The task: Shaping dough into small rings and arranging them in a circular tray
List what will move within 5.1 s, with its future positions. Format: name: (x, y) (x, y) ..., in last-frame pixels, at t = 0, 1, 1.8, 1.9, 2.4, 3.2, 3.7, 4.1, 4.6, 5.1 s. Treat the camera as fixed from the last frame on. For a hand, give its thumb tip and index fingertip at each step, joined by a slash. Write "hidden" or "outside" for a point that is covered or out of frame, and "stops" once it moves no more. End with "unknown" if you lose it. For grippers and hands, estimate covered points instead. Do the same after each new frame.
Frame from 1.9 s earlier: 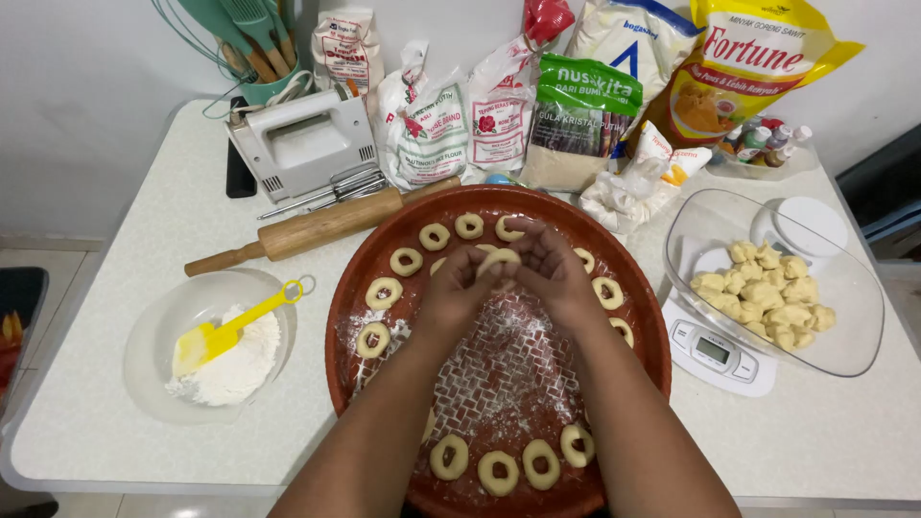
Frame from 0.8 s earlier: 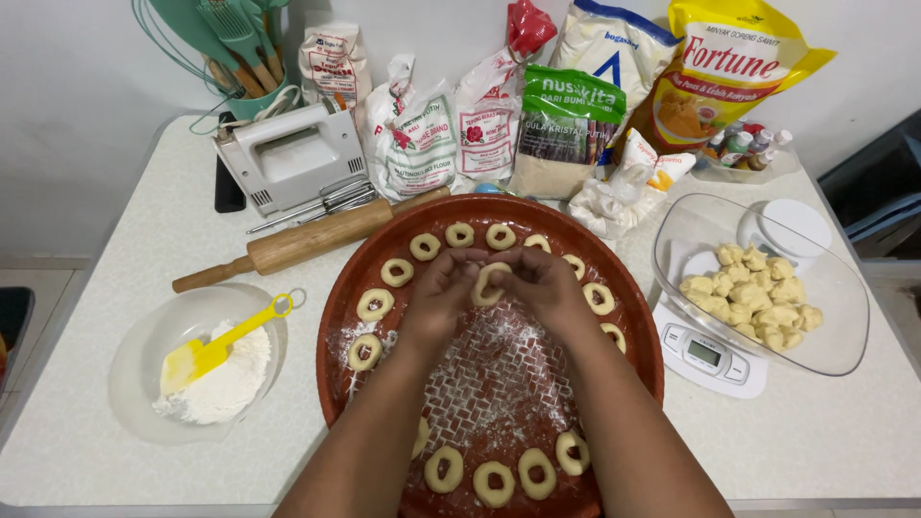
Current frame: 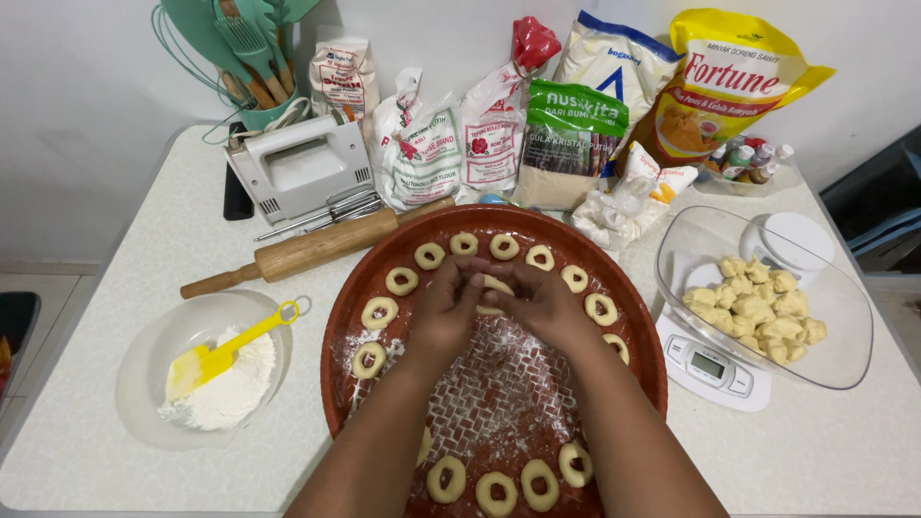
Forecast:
small dough ring: (494, 294) (490, 288) (489, 289) (491, 295) (491, 295) (496, 292) (538, 265) (507, 281) (516, 281) (519, 286)
left hand: (482, 270)/(495, 260) (499, 305)/(485, 262) (482, 282)/(474, 251) (486, 286)/(480, 252) (484, 285)/(475, 251) (494, 301)/(484, 252) (445, 272)/(426, 248) (447, 273)/(428, 250) (449, 275)/(429, 249) (454, 276)/(434, 249)
right hand: (476, 299)/(475, 267) (498, 289)/(494, 272) (492, 305)/(488, 282) (488, 296)/(488, 283) (486, 299)/(487, 281) (497, 283)/(497, 276) (538, 254)/(545, 249) (506, 273)/(511, 270) (531, 272)/(527, 265) (592, 242)/(589, 227)

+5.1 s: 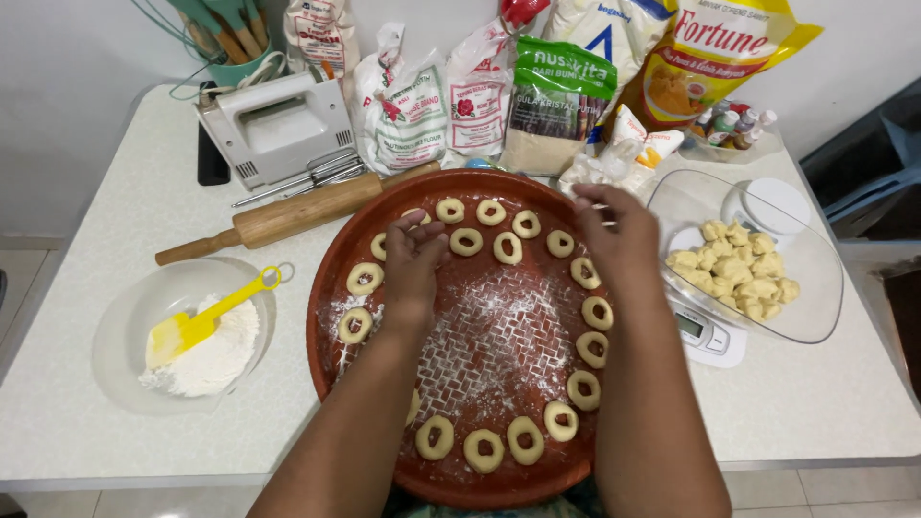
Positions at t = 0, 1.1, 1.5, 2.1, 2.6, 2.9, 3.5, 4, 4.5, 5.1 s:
pale yellow dough piece: hidden (712, 246) (722, 226) (480, 229) (469, 244) (466, 239) (484, 238) (467, 236) (466, 238) (482, 237)
left hand: (441, 241)/(421, 215) (443, 238)/(428, 216) (444, 238)/(429, 215) (434, 225)/(450, 211) (471, 240)/(470, 225) (457, 239)/(461, 225) (482, 248)/(482, 223) (456, 235)/(452, 214) (464, 239)/(460, 225) (478, 245)/(478, 234)
right hand: (581, 205)/(577, 191) (703, 243)/(707, 246) (750, 206)/(751, 202) (481, 239)/(488, 198) (477, 246)/(471, 231) (474, 247)/(472, 233) (484, 235)/(492, 217) (466, 250)/(469, 227) (492, 238)/(496, 199) (487, 238)/(489, 212)

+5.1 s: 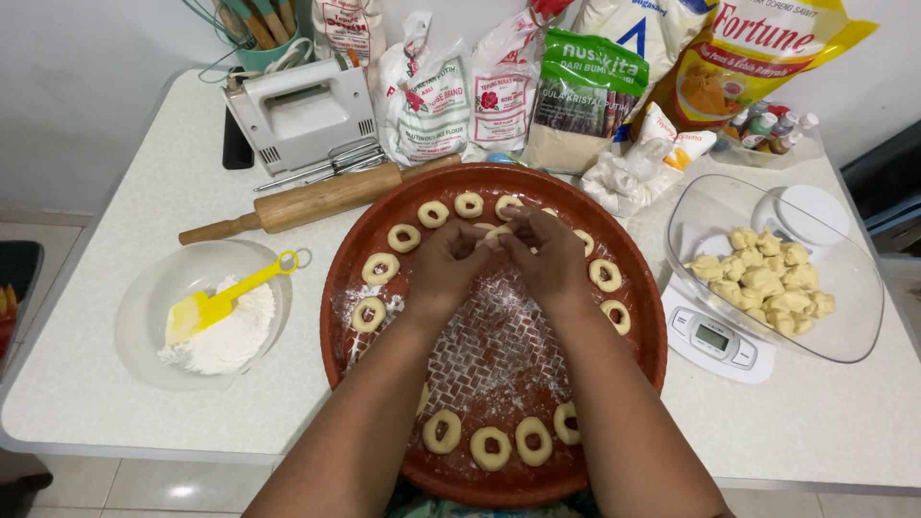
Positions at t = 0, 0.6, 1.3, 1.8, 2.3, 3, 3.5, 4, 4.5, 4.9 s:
pale yellow dough piece: (497, 235) (489, 234) (484, 233) (478, 238) (495, 240) (493, 237) (485, 237) (481, 233) (491, 236) (484, 233)
left hand: (492, 242)/(492, 231) (488, 238)/(490, 226) (483, 239)/(488, 221) (480, 241)/(480, 221) (495, 246)/(488, 238) (486, 243)/(497, 222) (479, 224)/(486, 217) (490, 235)/(478, 212) (483, 229)/(490, 214) (479, 226)/(485, 210)
right hand: (502, 235)/(506, 210) (499, 239)/(494, 231) (494, 241)/(488, 236) (485, 252)/(481, 226) (503, 232)/(502, 218) (501, 241)/(512, 218) (494, 245)/(491, 223) (497, 239)/(491, 232) (491, 239)/(495, 226) (502, 230)/(498, 214)

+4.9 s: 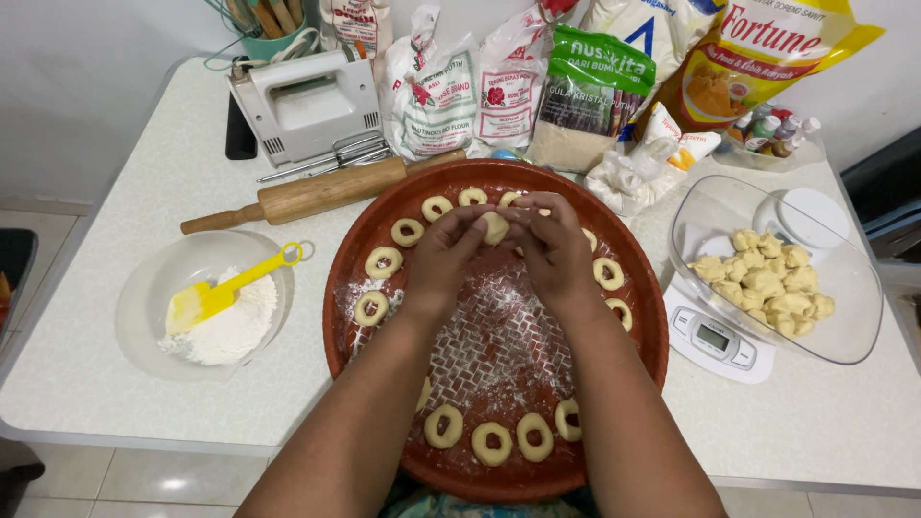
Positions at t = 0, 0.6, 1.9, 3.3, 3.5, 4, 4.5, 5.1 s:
left hand: (487, 220)/(493, 204) (483, 218)/(497, 205) (483, 216)/(494, 209) (493, 223)/(507, 222) (494, 221)/(509, 218) (493, 229)/(498, 216) (503, 229)/(503, 214) (502, 228)/(499, 206)
right hand: (510, 224)/(507, 208) (528, 215)/(514, 194) (495, 237)/(504, 216) (502, 234)/(511, 224) (503, 238)/(509, 222) (492, 241)/(499, 219) (502, 231)/(502, 220) (497, 231)/(503, 218)

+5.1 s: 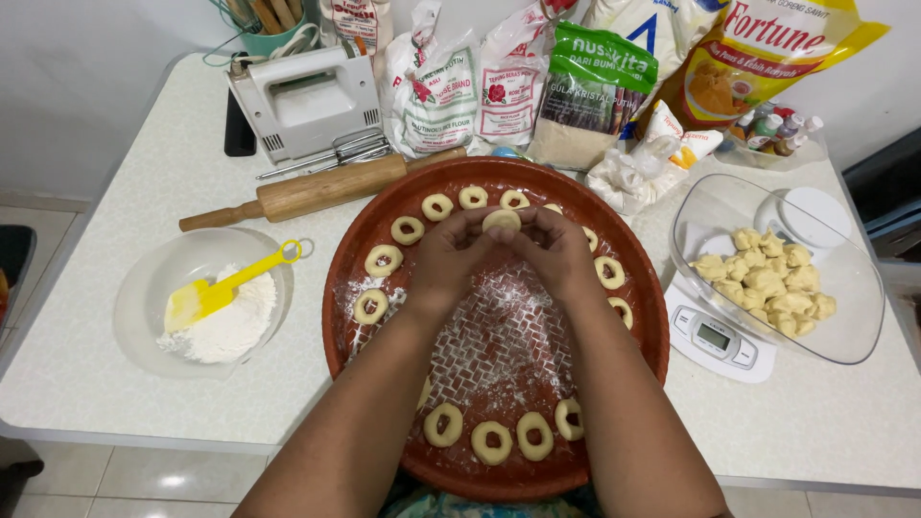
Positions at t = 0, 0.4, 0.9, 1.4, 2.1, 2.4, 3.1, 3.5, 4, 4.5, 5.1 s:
pale yellow dough piece: (501, 223) (501, 223) (500, 225) (505, 235) (516, 236) (505, 236) (503, 237) (504, 239) (519, 237) stops
left hand: (502, 228)/(499, 206) (504, 225)/(502, 216) (498, 223)/(499, 224) (489, 221)/(507, 235) (498, 226)/(515, 234) (477, 217)/(505, 211) (476, 213)/(502, 204) (477, 213)/(505, 207) (505, 229)/(515, 238) (488, 227)/(503, 227) (485, 219)/(510, 236)
right hand: (497, 231)/(503, 217) (502, 230)/(512, 219) (507, 231)/(513, 225) (504, 242)/(530, 171) (524, 224)/(554, 167) (510, 241)/(526, 175) (501, 246)/(527, 177) (504, 244)/(542, 175) (517, 225)/(585, 168) (511, 233)/(569, 159) (522, 238)/(559, 165)

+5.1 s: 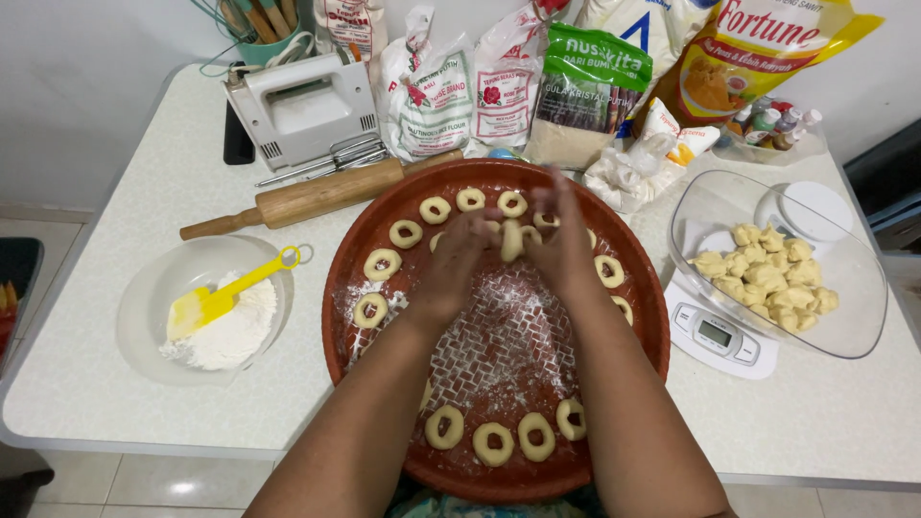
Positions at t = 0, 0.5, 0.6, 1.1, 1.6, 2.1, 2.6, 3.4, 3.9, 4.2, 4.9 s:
left hand: (481, 220)/(506, 236) (492, 228)/(508, 233) (476, 218)/(500, 216) (467, 217)/(497, 211) (504, 239)/(522, 243) (492, 229)/(509, 240) (474, 214)/(498, 218) (477, 210)/(508, 213) (490, 223)/(514, 230) (479, 215)/(512, 217) (480, 216)/(506, 227)
right hand: (519, 238)/(554, 164) (516, 224)/(591, 156) (494, 242)/(554, 156) (502, 248)/(534, 178) (507, 228)/(568, 168) (506, 233)/(566, 156) (490, 253)/(527, 173) (497, 247)/(526, 172) (515, 241)/(543, 167) (500, 247)/(528, 177) (494, 243)/(537, 164)

